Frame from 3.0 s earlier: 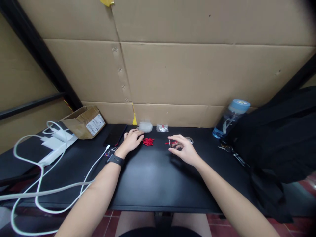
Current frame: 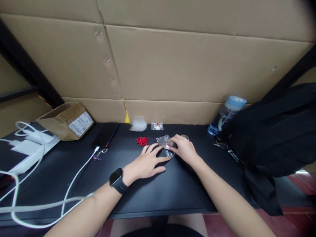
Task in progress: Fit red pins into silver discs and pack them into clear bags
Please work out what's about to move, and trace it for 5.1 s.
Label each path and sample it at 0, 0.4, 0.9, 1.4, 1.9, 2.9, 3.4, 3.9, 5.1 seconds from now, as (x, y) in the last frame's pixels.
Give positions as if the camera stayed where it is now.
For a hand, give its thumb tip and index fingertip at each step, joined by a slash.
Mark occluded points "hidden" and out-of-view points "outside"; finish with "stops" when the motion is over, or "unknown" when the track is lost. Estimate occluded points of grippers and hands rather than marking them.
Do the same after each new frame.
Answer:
pair of silver discs with red pins: (169, 144) (166, 142) (164, 145) (164, 144) (164, 145) (163, 149) (162, 149) (164, 149) (168, 126)
clear plastic bag: (165, 145) (164, 148) (165, 153) (166, 151) (165, 150) (163, 149) (162, 149) (164, 149) (168, 126)
left hand: (164, 169)/(172, 158) (164, 169)/(169, 162) (160, 159)/(161, 154) (160, 158)/(161, 154) (158, 155)/(160, 152) (159, 153)/(161, 148) (156, 148)/(158, 141) (160, 151)/(162, 149) (141, 140)/(142, 138)
right hand: (170, 148)/(169, 144) (168, 146)/(168, 143) (171, 145)/(166, 145) (172, 145)/(165, 141) (170, 151)/(168, 148) (166, 152)/(163, 146) (170, 149)/(167, 141) (167, 153)/(162, 152) (167, 135)/(168, 126)

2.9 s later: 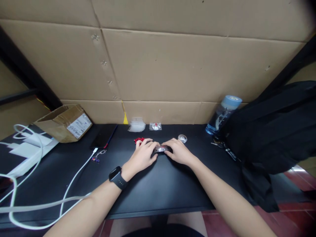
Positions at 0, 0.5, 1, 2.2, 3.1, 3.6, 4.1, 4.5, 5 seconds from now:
pair of silver discs with red pins: (161, 149) (160, 149) (162, 149) (166, 127) stops
clear plastic bag: (161, 149) (160, 149) (162, 149) (166, 127) stops
silver disc: hidden hidden hidden hidden (181, 136) (182, 135) (182, 135) (172, 132) (156, 137)
red pin: hidden hidden hidden hidden hidden hidden hidden (141, 132) (154, 137)
left hand: (157, 153)/(159, 148) (154, 148)/(156, 141) (158, 151)/(160, 149) (139, 141)/(140, 139) (134, 138)/(136, 138) (132, 138)/(134, 138) (135, 138)/(135, 140) (139, 134)/(141, 134) (152, 139)/(153, 140)
right hand: (165, 152)/(161, 146) (168, 149)/(165, 141) (165, 153)/(161, 152) (165, 135)/(166, 126) (181, 138)/(181, 133) (182, 137)/(183, 131) (182, 137)/(183, 131) (170, 140)/(170, 132) (156, 149)/(157, 138)

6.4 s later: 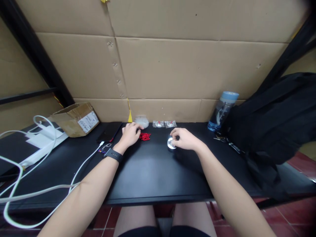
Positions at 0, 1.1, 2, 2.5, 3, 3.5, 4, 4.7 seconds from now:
silver disc: hidden hidden (185, 134) (184, 133) (177, 128) (159, 132) stops
red pin: hidden hidden hidden hidden (147, 130) (157, 132) stops
left hand: (140, 130)/(143, 130) (139, 133)/(144, 131) (139, 135)/(139, 137) (135, 134)/(136, 135) (145, 130)/(144, 131) (157, 132)/(158, 132) (156, 133)/(158, 133) (155, 132)/(156, 131)
right hand: (172, 142)/(176, 144) (178, 139)/(176, 142) (185, 137)/(182, 133) (185, 137)/(182, 132) (178, 133)/(176, 126) (160, 139)/(159, 127) (159, 139)/(159, 129) (160, 132)/(161, 132)

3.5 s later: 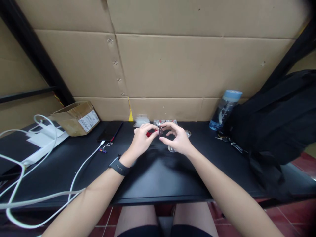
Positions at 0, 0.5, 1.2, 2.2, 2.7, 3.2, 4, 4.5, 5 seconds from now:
silver disc: (172, 149) (172, 149) (172, 149) (172, 147) (165, 135) (163, 135) (168, 133) (177, 126) (182, 124)
silver disc: (160, 131) (159, 131) (160, 129) (162, 141) (162, 136) (161, 135) (166, 133) (175, 126) (180, 124)
red pin: (158, 131) (158, 131) (160, 130) (161, 141) (159, 136) (158, 135) (163, 133) (172, 127) (176, 126)
clear plastic bag: hidden hidden hidden hidden hidden hidden hidden (143, 120) (173, 145)
left hand: (158, 132)/(159, 132) (157, 133)/(159, 132) (157, 131)/(157, 130) (161, 140)/(163, 141) (160, 136)/(160, 137) (161, 135)/(160, 136) (137, 130)/(142, 129) (138, 128)/(144, 124) (165, 152)/(170, 150)
right hand: (162, 139)/(160, 126) (160, 138)/(160, 128) (161, 131)/(162, 131) (173, 146)/(173, 145) (167, 135)/(168, 137) (163, 133)/(164, 133) (166, 136)/(165, 127) (173, 129)/(173, 121) (177, 128)/(177, 120)

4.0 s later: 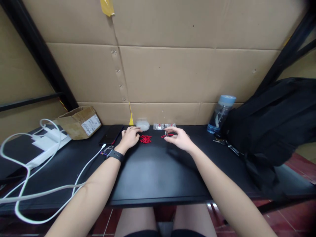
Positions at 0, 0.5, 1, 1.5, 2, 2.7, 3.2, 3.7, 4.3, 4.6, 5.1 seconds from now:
silver disc: (167, 136) (176, 129) (180, 127) (180, 136) (180, 144) (176, 142) (170, 141) (170, 139) (166, 142) stops
silver disc: (165, 136) (174, 129) (179, 127) (179, 137) (179, 144) (175, 143) (170, 142) (169, 141) (166, 142) stops
red pin: (162, 136) (171, 130) (175, 129) hidden hidden hidden hidden hidden hidden hidden hidden
clear plastic bag: hidden (143, 124) (172, 147) (171, 144) (170, 143) (168, 141) (167, 141) (168, 144) (166, 145) (165, 139) (166, 142)
left hand: (137, 133)/(142, 132) (138, 131)/(144, 127) (164, 154)/(170, 152) (165, 157)/(172, 150) (166, 161)/(171, 154) (167, 161)/(173, 153) (167, 162)/(173, 153) (167, 161)/(171, 154) (161, 146)/(162, 144) (160, 142)/(158, 146) (163, 144)/(164, 142)
right hand: (165, 138)/(165, 130) (172, 132)/(172, 124) (176, 131)/(176, 124) (177, 144)/(176, 138) (179, 156)/(179, 148) (174, 154)/(176, 145) (175, 148)/(171, 140) (170, 142)/(169, 137) (171, 145)/(171, 144) (172, 142)/(173, 141) (169, 145)/(166, 141)

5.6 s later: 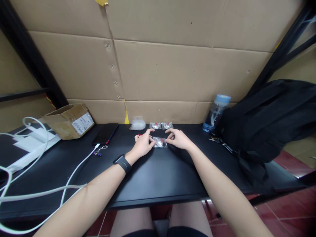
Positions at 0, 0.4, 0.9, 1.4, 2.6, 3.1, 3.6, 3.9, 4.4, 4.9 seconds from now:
silver disc: (160, 142) (160, 143) (159, 144) (177, 123) stops
silver disc: (160, 143) (160, 143) (159, 145) (177, 123) stops
clear plastic bag: (160, 142) (159, 143) (159, 144) (177, 123) stops
silver disc: hidden hidden hidden (181, 135) (180, 135) (171, 129) (156, 136) (158, 137) (158, 143) (169, 149)
red pin: hidden hidden hidden hidden hidden (153, 135) (155, 137) (159, 137) (161, 142) (171, 147)
left hand: (154, 141)/(155, 131) (155, 142)/(156, 134) (156, 143)/(156, 137) (136, 130)/(138, 127) (144, 135)/(144, 136) (152, 135)/(153, 137) (158, 137)/(158, 139) (158, 137)/(158, 138) (160, 144)/(161, 139) (144, 142)/(144, 141)
right hand: (166, 141)/(165, 134) (161, 148)/(160, 140) (162, 150)/(161, 143) (182, 128)/(181, 121) (179, 136)/(179, 132) (172, 134)/(172, 124) (157, 142)/(158, 136) (161, 137)/(159, 139) (164, 142)/(164, 143) (181, 139)/(181, 135)

